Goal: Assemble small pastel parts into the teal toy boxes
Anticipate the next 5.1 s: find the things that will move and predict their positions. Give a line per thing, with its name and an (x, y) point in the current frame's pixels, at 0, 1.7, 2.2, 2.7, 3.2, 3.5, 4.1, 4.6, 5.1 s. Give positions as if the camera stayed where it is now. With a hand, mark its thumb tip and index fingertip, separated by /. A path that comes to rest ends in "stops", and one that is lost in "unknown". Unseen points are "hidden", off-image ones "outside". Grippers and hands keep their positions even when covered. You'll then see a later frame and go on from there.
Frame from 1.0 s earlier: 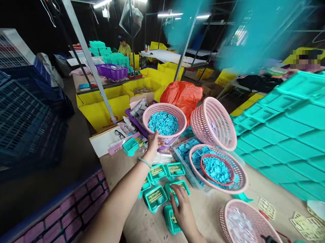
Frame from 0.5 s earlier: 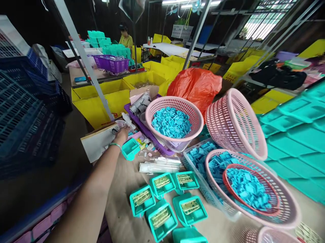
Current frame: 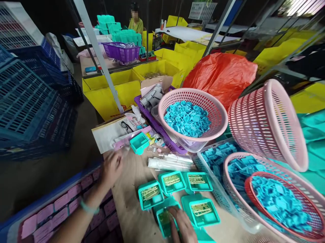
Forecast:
small clear plastic container: (120, 154) (126, 171) stops
white notepad with tan binding: (111, 134) (111, 134) (111, 134) (111, 134) (111, 135) (97, 143) (116, 131) (121, 137) (121, 137)
black eyeglasses: (126, 126) (126, 126) (126, 126) (126, 126) (126, 127) (127, 126) (129, 124) (133, 125) (136, 127)
left hand: (122, 156)/(123, 158) (112, 170)/(108, 167) (112, 169)/(107, 167) (112, 170)/(108, 167) (112, 171)/(108, 169) (111, 171)/(108, 169) (111, 172)/(108, 170) stops

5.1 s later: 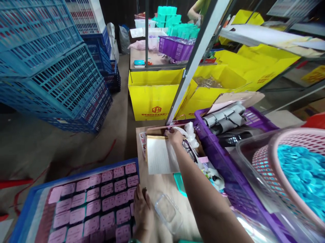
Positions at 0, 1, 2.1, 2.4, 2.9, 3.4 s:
bunch of lavender plastic parts: (171, 130) (180, 137) outside hidden hidden outside
left hand: (145, 193)/(140, 184) (146, 190)/(139, 182) outside unknown
right hand: (166, 131)/(168, 133) (181, 136)/(181, 135) outside unknown

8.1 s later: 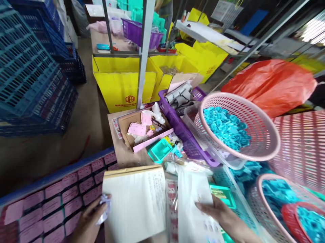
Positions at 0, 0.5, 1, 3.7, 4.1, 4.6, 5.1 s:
white notepad with tan binding: (135, 202) (136, 219) (93, 234) (110, 186) stops
bunch of lavender plastic parts: (104, 208) (96, 218) (78, 234) (124, 157) (138, 190) outside outside
bundle of sticker sheets: (193, 206) (227, 228) (124, 222) (140, 197) stops
pink plastic lid plate: (137, 130) (137, 130) (137, 130) (122, 142) (139, 166) outside hidden
pink plastic lid plate: (147, 117) (147, 117) (147, 117) hidden (172, 165) outside hidden
left hand: (105, 204)/(104, 196) (98, 215)/(100, 206) (83, 231)/(83, 223) (126, 145)/(123, 145) (139, 178)/(132, 180) outside outside
right hand: (197, 200)/(191, 195) (242, 213)/(229, 198) (123, 201)/(124, 178) unknown

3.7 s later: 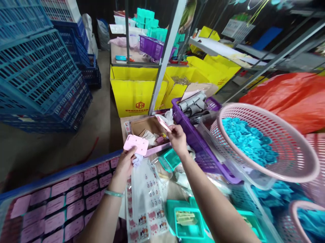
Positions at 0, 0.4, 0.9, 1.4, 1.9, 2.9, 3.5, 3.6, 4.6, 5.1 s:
small clear plastic container: hidden hidden hidden hidden hidden outside (178, 189) stops
black eyeglasses: (171, 130) (171, 130) (171, 130) (171, 130) (171, 130) (171, 130) (171, 130) (171, 130) (170, 125) (148, 119)
bunch of lavender plastic parts: (137, 160) (151, 194) outside hidden hidden outside (179, 189) stops
pink plastic lid plate: (136, 144) (154, 170) outside hidden hidden hidden hidden hidden hidden hidden
pink plastic lid plate: hidden (193, 171) outside hidden hidden hidden hidden hidden hidden hidden
left hand: (141, 147)/(137, 148) (155, 184)/(147, 185) outside unknown

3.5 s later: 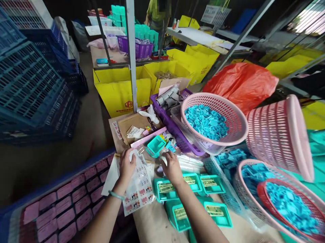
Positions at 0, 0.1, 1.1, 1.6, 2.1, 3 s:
black eyeglasses: (152, 124) (152, 124) (146, 121) (122, 119) stops
white rubber glove: (150, 114) (150, 114) (150, 114) (149, 115) (145, 120) (125, 132)
small pink plastic parts: hidden hidden (142, 180) (137, 182) (141, 177) (132, 139)
left hand: (133, 153)/(135, 149) (136, 142)/(138, 139) (144, 179)/(142, 177) (138, 170)/(141, 173) (141, 167)/(143, 172) (136, 136)/(137, 136)
right hand: (162, 159)/(161, 155) (159, 153)/(157, 152) (153, 126)/(154, 126) (151, 119)/(153, 116) (140, 125)/(139, 125) (150, 119)/(149, 118)

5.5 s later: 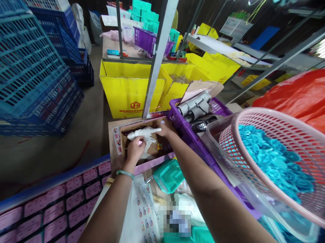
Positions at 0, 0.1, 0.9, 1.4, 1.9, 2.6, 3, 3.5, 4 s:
small pink plastic parts: (140, 142) (140, 142) (140, 142) (140, 142) (140, 142) (140, 141) (146, 138) (153, 134) hidden
small yellow part: (159, 146) (159, 146) (159, 146) (159, 146) (159, 146) (159, 146) (162, 145) (165, 144) (169, 143)
left hand: (144, 141)/(145, 138) (144, 141)/(145, 137) (144, 140)/(144, 137) (143, 141)/(144, 137) (144, 140)/(144, 137) (144, 141)/(146, 138) (165, 149)/(168, 149) (158, 138)/(158, 138) (163, 140)/(164, 135)

